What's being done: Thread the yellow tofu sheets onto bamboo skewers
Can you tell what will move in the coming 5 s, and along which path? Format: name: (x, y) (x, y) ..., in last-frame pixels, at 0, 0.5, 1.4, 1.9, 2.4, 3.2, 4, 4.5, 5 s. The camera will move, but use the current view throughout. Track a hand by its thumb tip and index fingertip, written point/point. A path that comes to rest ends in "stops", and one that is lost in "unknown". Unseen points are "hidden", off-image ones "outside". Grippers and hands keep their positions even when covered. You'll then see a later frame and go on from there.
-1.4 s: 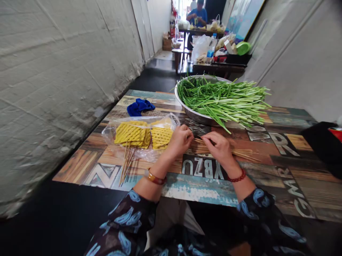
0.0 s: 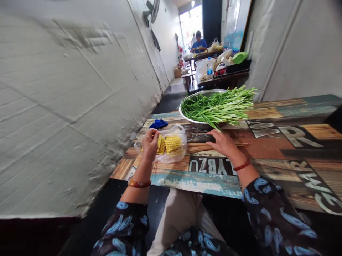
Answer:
yellow scored tofu sheet: (173, 144) (173, 144) (173, 144) (173, 143) (174, 143) (184, 138) (197, 129) (190, 132) (183, 131)
thin bamboo skewer: (188, 139) (186, 141) (196, 143) (196, 145) (198, 145) (194, 130) (201, 128) (197, 135) (199, 131)
left hand: (158, 132)/(157, 133) (174, 137)/(174, 140) (168, 143)/(168, 141) (173, 140)/(170, 143) (171, 140)/(168, 142) (177, 131)/(180, 128) (180, 134)/(192, 137) (185, 134)/(188, 130) (177, 131)/(180, 128)
right hand: (208, 140)/(207, 136) (197, 145)/(191, 141) (198, 143)/(193, 144) (199, 145)/(194, 145) (199, 146)/(197, 145) (185, 134)/(189, 136) (194, 130)/(195, 133) (188, 134)/(192, 135) (195, 129)/(191, 128)

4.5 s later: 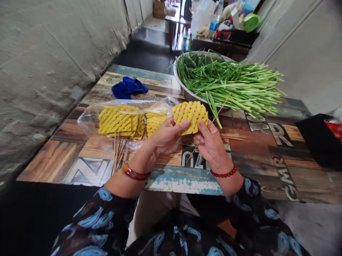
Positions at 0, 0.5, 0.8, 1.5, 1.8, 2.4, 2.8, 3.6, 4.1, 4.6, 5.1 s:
yellow scored tofu sheet: (190, 117) (176, 112) (172, 108) (167, 108) (166, 109) (165, 109) (166, 109) (167, 109) stops
thin bamboo skewer: (210, 126) (215, 120) (205, 118) (190, 133) (188, 143) (186, 143) (185, 142) (185, 141) (185, 140) (184, 137) (184, 136)
left hand: (191, 122)/(193, 114) (175, 112)/(178, 107) (171, 112)/(172, 106) (168, 111)/(167, 104) (166, 110)/(165, 105) (168, 113)/(165, 104) (169, 113)/(165, 99) (170, 114)/(166, 100) (172, 114)/(169, 105) (174, 115)/(172, 107) (177, 115)/(174, 107)
right hand: (196, 122)/(199, 123) (211, 116)/(198, 111) (199, 125)/(192, 118) (187, 137)/(178, 131) (183, 144)/(176, 126) (182, 143)/(174, 131) (182, 142)/(174, 130) (182, 141)/(175, 130) stops

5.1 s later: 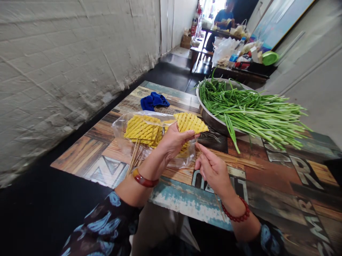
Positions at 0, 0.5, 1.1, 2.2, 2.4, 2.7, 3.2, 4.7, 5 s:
left hand: (199, 132)/(196, 123) (193, 123)/(195, 122) (199, 131)/(196, 122) (199, 130)/(197, 123) (201, 133)/(198, 123) (202, 134)/(201, 126) (203, 136)/(204, 130) (199, 130)/(198, 127) (201, 131)/(199, 130)

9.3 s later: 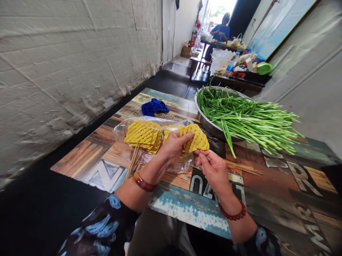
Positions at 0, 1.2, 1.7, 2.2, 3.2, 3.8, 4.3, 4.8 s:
yellow scored tofu sheet: (193, 138) (198, 133) (195, 138) (201, 135) (194, 137) stops
left hand: (197, 134)/(198, 133) (194, 128)/(199, 128) (188, 124)/(195, 125) (187, 123)/(192, 127) (196, 133)/(197, 131) stops
right hand: (199, 154)/(195, 156) (202, 150)/(198, 152) (201, 152)/(197, 155) (205, 150)/(200, 151) (201, 154)/(196, 154) (200, 154)/(196, 154) (200, 154)/(196, 156) (199, 152)/(196, 160)

